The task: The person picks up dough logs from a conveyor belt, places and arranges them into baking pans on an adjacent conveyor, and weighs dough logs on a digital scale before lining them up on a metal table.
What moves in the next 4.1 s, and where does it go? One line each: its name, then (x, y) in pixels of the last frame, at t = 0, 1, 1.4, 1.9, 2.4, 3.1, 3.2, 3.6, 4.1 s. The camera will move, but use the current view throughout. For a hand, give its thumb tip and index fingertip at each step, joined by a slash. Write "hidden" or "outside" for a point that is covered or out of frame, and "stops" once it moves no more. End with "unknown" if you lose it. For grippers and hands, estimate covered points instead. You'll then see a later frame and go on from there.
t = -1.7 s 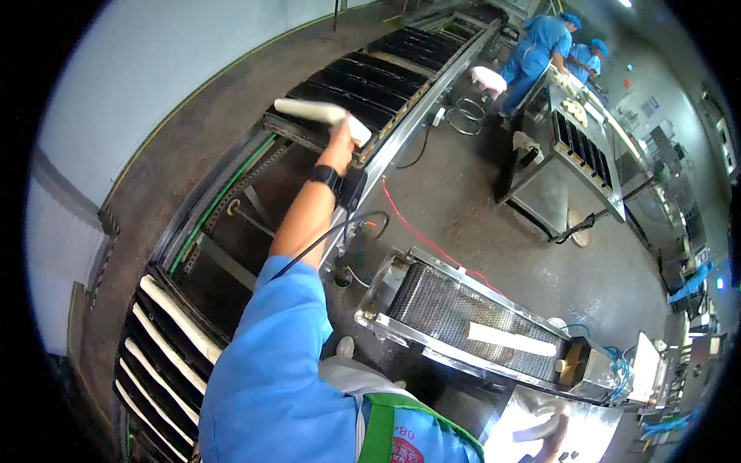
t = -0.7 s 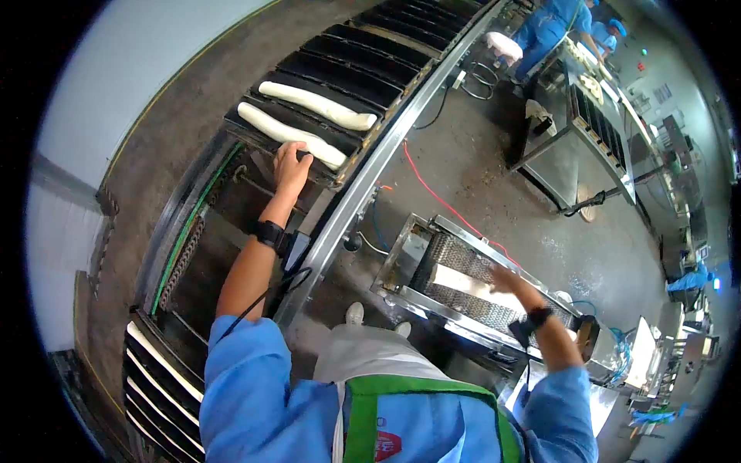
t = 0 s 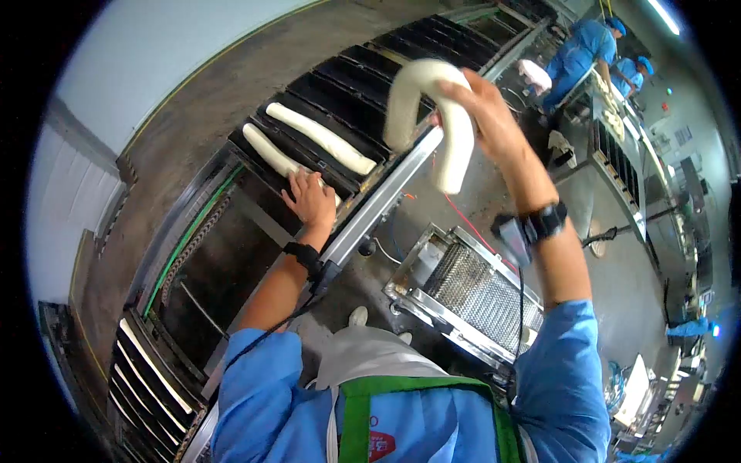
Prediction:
white dough log: (435, 79) (339, 120) stops
white dough log: hidden (543, 322) (544, 156) (379, 73) (379, 73) (379, 73) (379, 73) (379, 73) (296, 156)
white dough log: hidden hidden hidden hidden (556, 311) (538, 79) (466, 59) (275, 252) (275, 252)
left hand: (324, 188)/(317, 176) (305, 191)/(300, 183) (312, 200)/(307, 191) (305, 199)/(300, 188) (268, 158)/(263, 147) (280, 216)/(275, 206) (278, 225)/(273, 213) (297, 186)/(294, 170) (278, 143)/(274, 141)
right hand: (444, 91)/(436, 89) (501, 307)/(501, 289) (603, 142)/(613, 124) (472, 188)/(474, 165) (524, 304)/(526, 290) (584, 99)/(572, 95) (514, 79)/(502, 80) (486, 186)/(480, 185) (552, 298)/(544, 298)

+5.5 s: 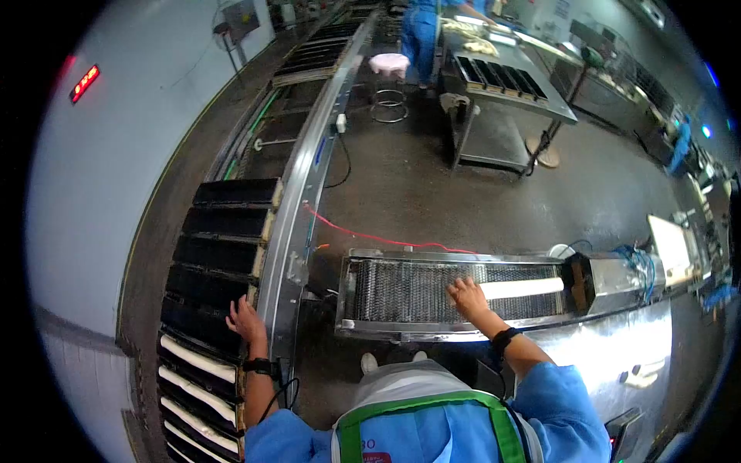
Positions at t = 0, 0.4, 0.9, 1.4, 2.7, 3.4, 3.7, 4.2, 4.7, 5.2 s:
white dough log: (515, 288) (496, 280) (535, 249) (576, 359) (588, 351) (564, 382) (558, 385) (561, 382) (319, 175) (223, 274)
white dough log: hidden hidden (571, 264) (571, 264) (538, 266) (428, 270) (272, 202) (236, 228) (236, 228) (228, 268)
left hand: (248, 306)/(244, 298) (250, 312)/(241, 303) (330, 248)/(329, 239) (447, 251)/(450, 242) (498, 271)/(500, 256) (420, 251)/(423, 246) (255, 187)/(256, 182) (242, 232)/(244, 231) (239, 278)/(239, 273) (240, 271)/(232, 266)
right hand: (458, 301)/(449, 287) (434, 292)/(427, 278) (547, 247)/(552, 232) (593, 398)/(593, 402) (573, 375)/(583, 373) (543, 408)/(557, 405) (537, 410)/(550, 409) (568, 381)/(573, 376) (275, 223)/(279, 198) (410, 280)/(402, 263)

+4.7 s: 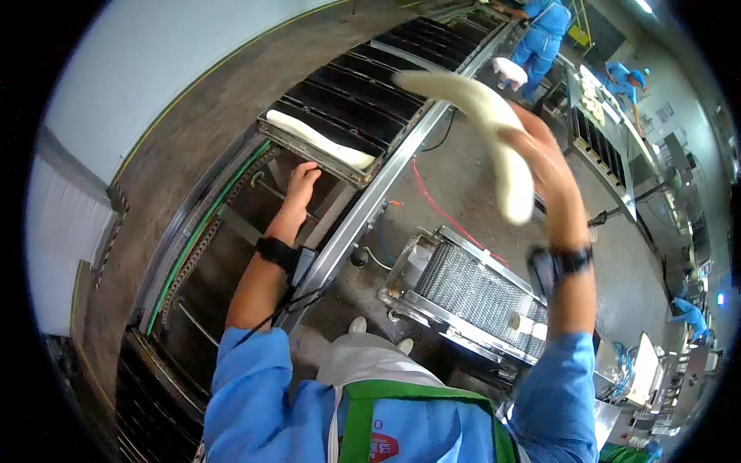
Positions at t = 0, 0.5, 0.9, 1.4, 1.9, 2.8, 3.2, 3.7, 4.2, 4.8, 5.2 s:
white dough log: (492, 118) (284, 160) stops
white dough log: (320, 140) (294, 154) (237, 193) stops
white dough log: (533, 329) (533, 329) (549, 278) (561, 125) (308, 125) (308, 125) (308, 125) (292, 128) (304, 127) (297, 146) (297, 146)
white dough log: hidden hidden (592, 312) (592, 312) (592, 312) (593, 214) (334, 102) (332, 113) stops
white dough log: hidden hidden hidden hidden hidden hidden hidden hidden (565, 308) (604, 319) (598, 277)
left hand: (315, 171)/(313, 165) (310, 164)/(302, 155) (335, 167)/(327, 167) (327, 199)/(316, 204) (321, 197)/(311, 202) (309, 204)/(299, 212) (300, 206)/(291, 211) (295, 209)/(286, 214) (303, 199)/(295, 204) (327, 214)/(313, 211) (284, 222)/(276, 224)
right hand: (500, 138)/(492, 115) (485, 261)/(482, 241) (484, 287)/(482, 269) (588, 123)/(594, 116) (464, 190)/(464, 178) (648, 199)/(644, 188) (377, 108)/(382, 100) (338, 154)/(338, 138) (356, 156)/(351, 149) (547, 319)/(554, 300) (586, 263)/(595, 248)

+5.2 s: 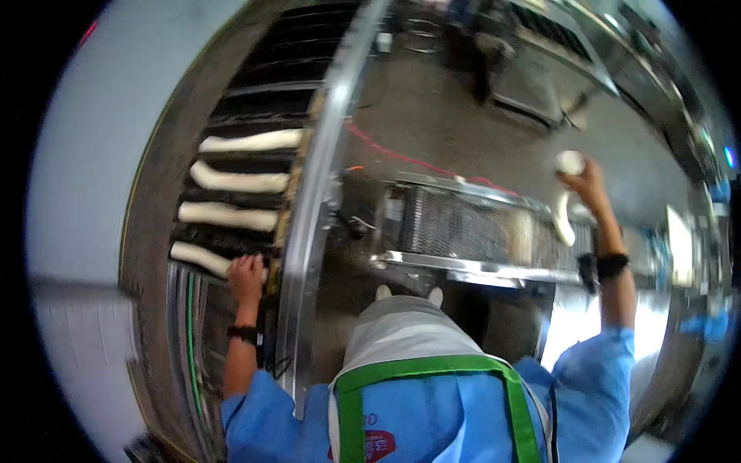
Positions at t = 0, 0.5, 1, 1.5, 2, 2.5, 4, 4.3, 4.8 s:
white dough log: (251, 142) (251, 142) (251, 142) (232, 239) (219, 283) (227, 331) (240, 414) hidden hidden
white dough log: (564, 199) (246, 65) (264, 164) (264, 164) (264, 164) (264, 164) (264, 164) hidden hidden
white dough log: hidden hidden (558, 244) (573, 240) (561, 255) (546, 245) (251, 276) (256, 212) (249, 231)
left hand: (257, 257)/(253, 261) (251, 295)/(247, 300) (256, 317)/(257, 320) (285, 247)/(274, 239) (273, 286)/(261, 284) (278, 334)/(269, 330) (291, 277)/(280, 270) (274, 223)/(264, 212) (290, 224)/(285, 226)
right hand: (558, 176)/(564, 155) (321, 36)/(320, 45) (382, 145)/(383, 150) (545, 249)/(546, 228) (538, 251)/(536, 238) (525, 225)/(527, 212) (494, 227)/(486, 215) (531, 226)/(527, 210) (550, 196)/(547, 172)

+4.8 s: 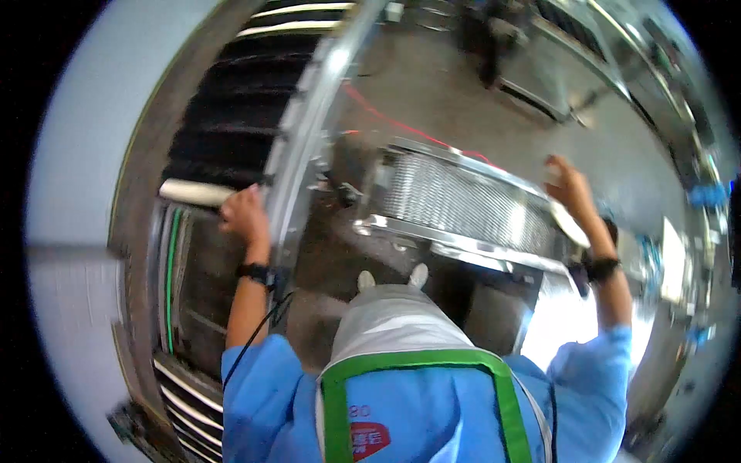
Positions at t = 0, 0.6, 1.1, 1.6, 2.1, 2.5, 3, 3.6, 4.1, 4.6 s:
white dough log: (206, 194) (191, 220) (206, 191) (201, 245) stops
white dough log: (564, 215) (241, 148) (231, 145) (224, 136) (220, 176) (218, 192) (191, 216) stops
white dough log: hidden hidden (577, 258) (568, 261) (565, 237) (303, 105) (206, 175) stops
white dough log: hidden hidden hidden hidden hidden hidden hidden (580, 229) (577, 189) (220, 138)
left hand: (256, 189)/(251, 192) (268, 205)/(263, 212) (260, 177)/(255, 179) (267, 138)/(259, 129) (276, 190)/(271, 181) (280, 208)/(275, 201) (254, 209)/(252, 202) (242, 202)/(236, 199) (237, 244)/(231, 239) (241, 246)/(237, 241)
right hand: (547, 188)/(548, 161) (314, 108)/(313, 106) (504, 214)/(506, 197) (537, 260)/(537, 245) (587, 208)/(584, 191) (390, 71)/(372, 52) (466, 189)/(460, 170) (567, 228)/(567, 217) (625, 175)/(628, 148) (261, 165)/(264, 119)

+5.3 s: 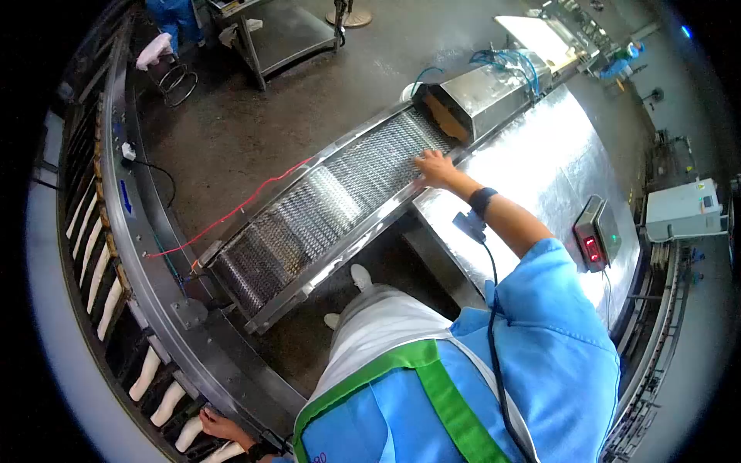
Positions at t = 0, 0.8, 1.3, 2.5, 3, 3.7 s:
left hand: (203, 408)/(199, 410) outside outside (266, 462)/outside outside (236, 402)/(218, 399)
right hand: (419, 187)/(410, 164) (431, 174)/(423, 160) (194, 430)/(166, 407) (333, 340)/(329, 330) (309, 337)/(304, 326) (431, 222)/(410, 206)

